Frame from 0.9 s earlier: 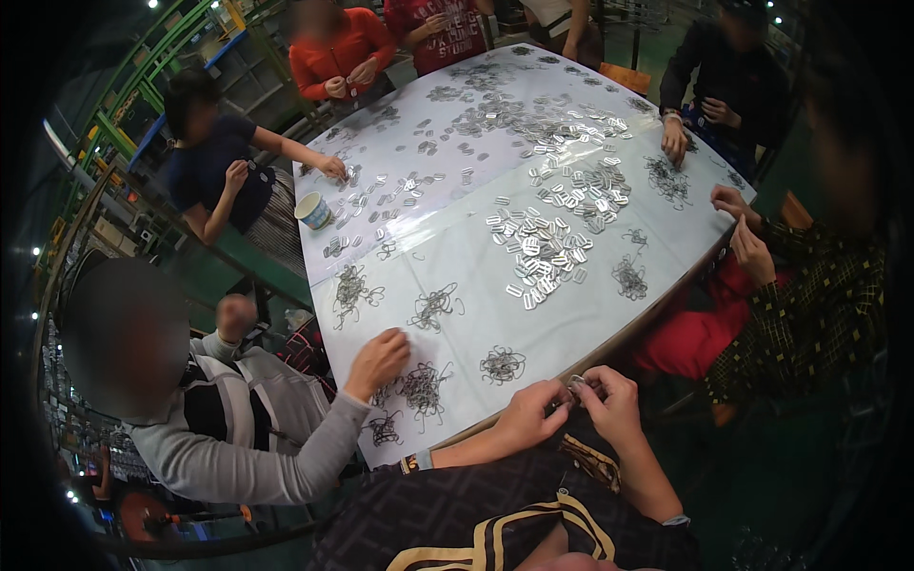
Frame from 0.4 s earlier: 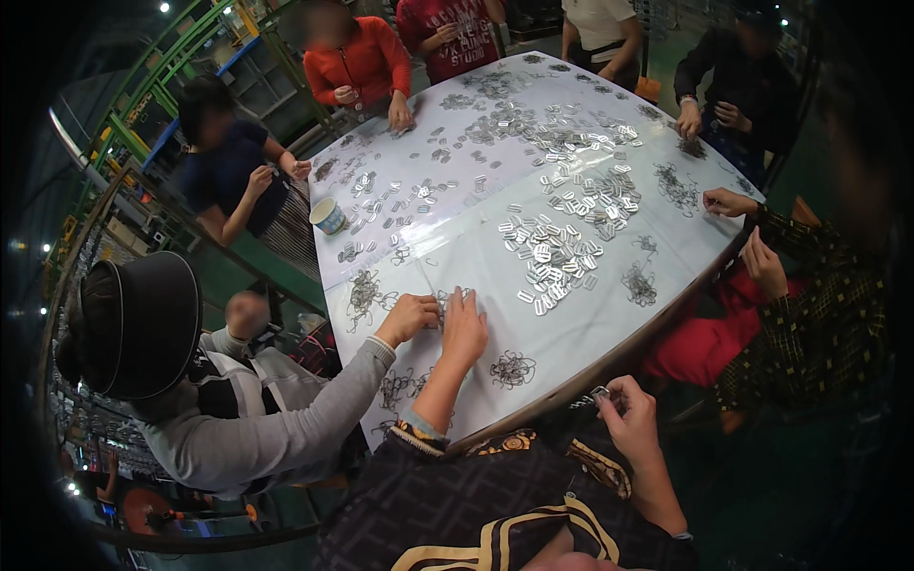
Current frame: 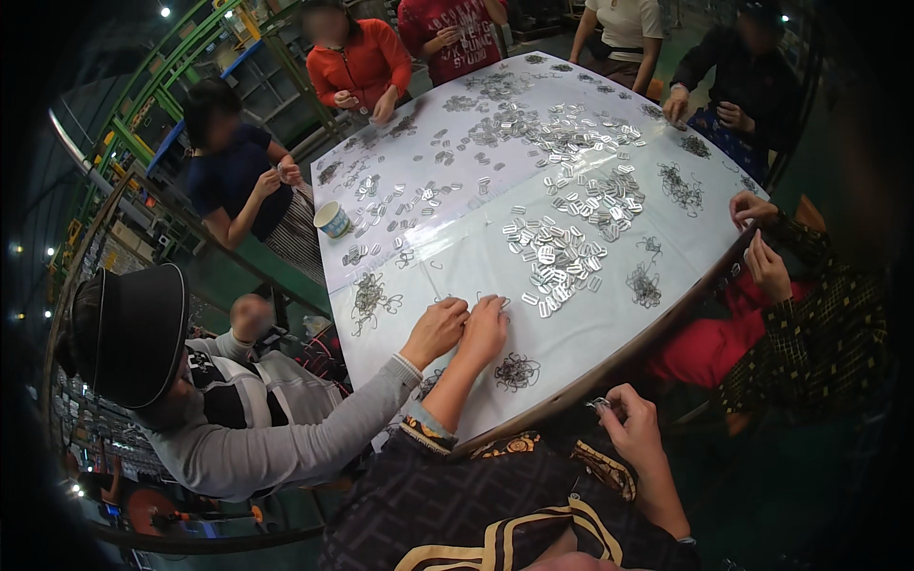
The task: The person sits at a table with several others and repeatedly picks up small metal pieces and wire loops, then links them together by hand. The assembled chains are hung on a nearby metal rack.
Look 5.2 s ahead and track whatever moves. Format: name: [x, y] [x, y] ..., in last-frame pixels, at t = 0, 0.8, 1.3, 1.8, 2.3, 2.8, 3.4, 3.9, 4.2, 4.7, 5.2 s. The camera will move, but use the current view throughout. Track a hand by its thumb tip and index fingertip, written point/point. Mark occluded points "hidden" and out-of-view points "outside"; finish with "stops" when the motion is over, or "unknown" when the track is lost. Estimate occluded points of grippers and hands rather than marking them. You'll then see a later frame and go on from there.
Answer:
left hand: [503, 316]/[501, 300] [479, 281]/[473, 260] [507, 350]/[520, 328] [505, 350]/[512, 335] [471, 302]/[470, 303] [441, 354]/[441, 350] [434, 333]/[437, 331] [454, 342]/[455, 343] [464, 338]/[462, 337] [564, 405]/[566, 399] [574, 415]/[575, 406]

